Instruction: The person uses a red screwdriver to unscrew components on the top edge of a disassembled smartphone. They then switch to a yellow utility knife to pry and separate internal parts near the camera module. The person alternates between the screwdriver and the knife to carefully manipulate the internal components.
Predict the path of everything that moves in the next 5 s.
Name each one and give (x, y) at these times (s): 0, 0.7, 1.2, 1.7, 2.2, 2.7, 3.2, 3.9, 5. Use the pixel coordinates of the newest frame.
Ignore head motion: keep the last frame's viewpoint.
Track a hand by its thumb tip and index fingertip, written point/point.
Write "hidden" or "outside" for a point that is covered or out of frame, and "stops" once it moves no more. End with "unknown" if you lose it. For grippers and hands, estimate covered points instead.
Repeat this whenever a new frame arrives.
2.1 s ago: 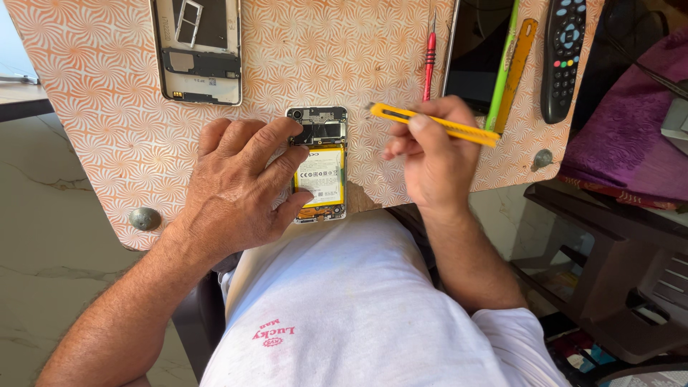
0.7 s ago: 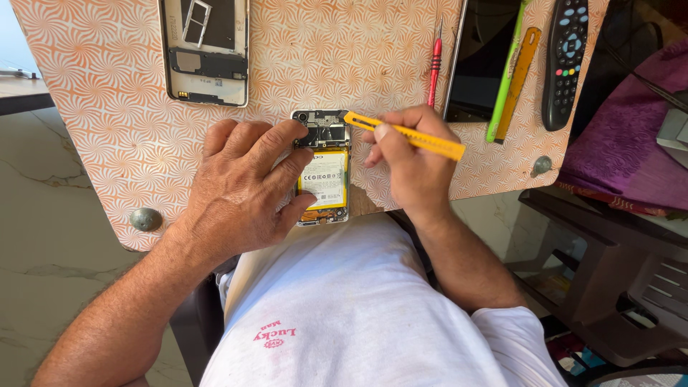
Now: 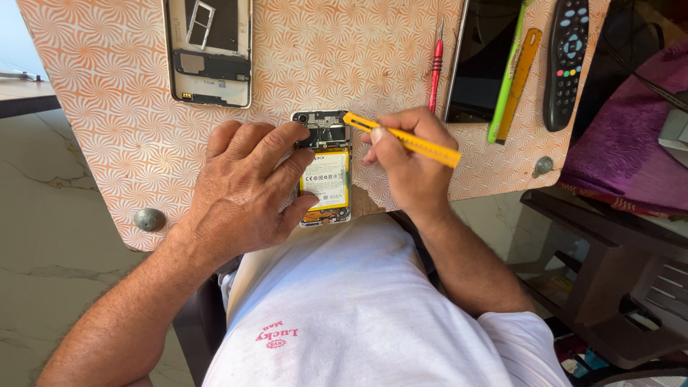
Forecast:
yellow utility knife: (401, 138) (405, 116) (402, 115) (386, 165) (378, 168) (373, 171) (366, 172) (373, 166) (364, 171)
left hand: (308, 202)/(307, 155) (311, 204)/(306, 157) (309, 204)/(304, 156) (310, 202)/(306, 155) (310, 202)/(306, 156) (304, 220)/(307, 154) stops
right hand: (381, 131)/(384, 127) (389, 113)/(387, 113) (388, 113)/(387, 111) (369, 152)/(373, 146) (357, 159)/(364, 147) (354, 158)/(358, 149) (354, 165)/(349, 155) (355, 155)/(363, 144) (352, 160)/(346, 151)

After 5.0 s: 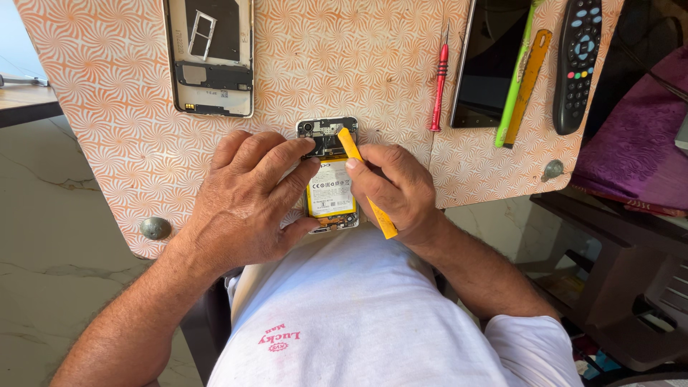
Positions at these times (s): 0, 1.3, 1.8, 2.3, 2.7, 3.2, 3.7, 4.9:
yellow utility knife: (367, 182) (481, 154) (405, 141) (392, 139) (403, 151) (404, 153) (389, 146) (337, 97)
opened smartphone with exposed battery: (329, 175) (330, 173) (327, 173) (331, 179) (328, 186) (327, 185) (328, 184) (334, 202)
left hand: (310, 231)/(312, 166) (318, 215)/(313, 168) (315, 210)/(310, 165) (314, 216)/(312, 168) (312, 219)/(309, 169) (308, 221)/(308, 174) (308, 221)/(309, 174) (316, 240)/(316, 188)
right hand: (354, 170)/(348, 163) (470, 149)/(481, 140) (386, 137)/(394, 131) (379, 140)/(382, 132) (387, 148)/(394, 143) (391, 160)/(387, 152) (386, 152)/(375, 140) (331, 114)/(323, 110)

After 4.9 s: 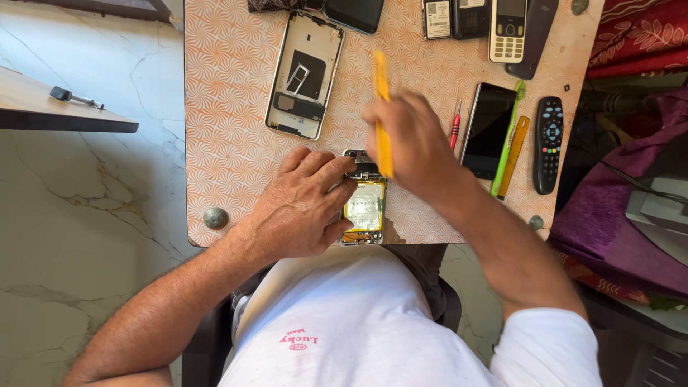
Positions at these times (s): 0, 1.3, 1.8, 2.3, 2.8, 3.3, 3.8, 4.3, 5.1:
yellow utility knife: (383, 113) (410, 181) (409, 178) (410, 179) (410, 177) (412, 182) (378, 195) (423, 186) (408, 192)
opened smartphone with exposed battery: (364, 198) (363, 179) (364, 176) (364, 176) (364, 177) (364, 174) (378, 179) (378, 179) (384, 180)
left hand: (345, 229)/(352, 184) (342, 217)/(349, 173) (344, 213)/(349, 171) (344, 213)/(349, 171) (344, 214)/(349, 172) (352, 207)/(345, 162) (364, 180)/(366, 176) (370, 180)/(366, 155) (364, 195)/(331, 150)
right hand: (373, 128)/(375, 118) (398, 180)/(403, 168) (395, 181)/(402, 167) (396, 181)/(403, 167) (398, 180)/(404, 168) (413, 199)/(415, 169) (400, 221)/(377, 196) (429, 189)/(417, 190) (414, 198)/(396, 193)

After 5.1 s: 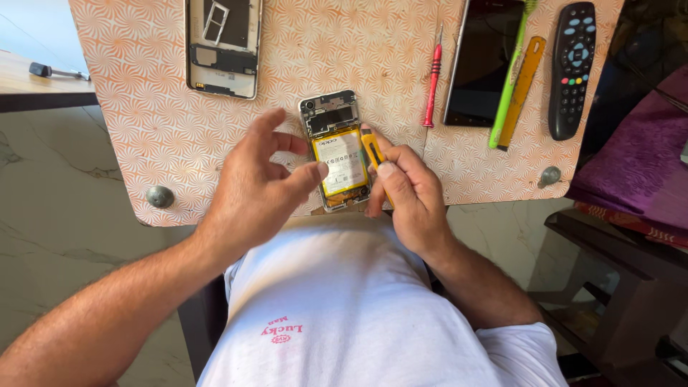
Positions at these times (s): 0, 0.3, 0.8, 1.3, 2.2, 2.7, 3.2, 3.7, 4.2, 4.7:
yellow utility knife: (378, 159) (366, 162) (404, 148) (434, 123) (425, 122) (405, 129) (399, 129) (412, 113) (410, 108) (410, 106)
opened smartphone with exposed battery: (337, 151) (336, 161) (319, 143) (324, 145) (321, 134) (320, 136) (323, 134) (328, 133) stops
left hand: (318, 169)/(281, 115) (349, 157)/(336, 145) (317, 104)/(308, 90) (324, 106)/(336, 95) (324, 104)/(339, 108) (322, 95)/(342, 103) (324, 96)/(342, 100) (327, 93)/(345, 87) (329, 91)/(343, 91) (331, 93)/(343, 92)
right hand: (384, 166)/(366, 161) (375, 164)/(359, 166) (412, 150)/(398, 150) (457, 155)/(438, 109) (402, 114)/(415, 109) (383, 118)/(391, 109) (379, 117)/(387, 108) (396, 108)/(403, 99) (396, 102)/(400, 96) (397, 99)/(398, 97)

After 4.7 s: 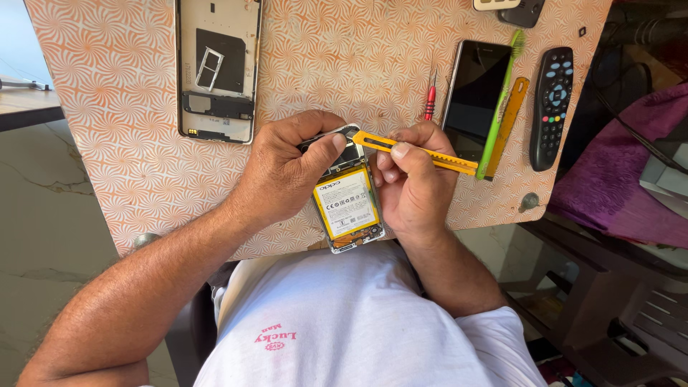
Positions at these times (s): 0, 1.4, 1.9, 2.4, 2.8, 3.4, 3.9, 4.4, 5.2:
yellow utility knife: (415, 153) (414, 155) (415, 171) (416, 161) (416, 159) (413, 167) (412, 167) (413, 170) (414, 162)
right hand: (402, 147)/(403, 143) (401, 150)/(405, 146) (397, 164)/(406, 154) (402, 156)/(407, 150) (403, 155)/(405, 150) (400, 163)/(405, 155) (399, 163)/(404, 157) (401, 165)/(407, 157) (402, 157)/(404, 151)

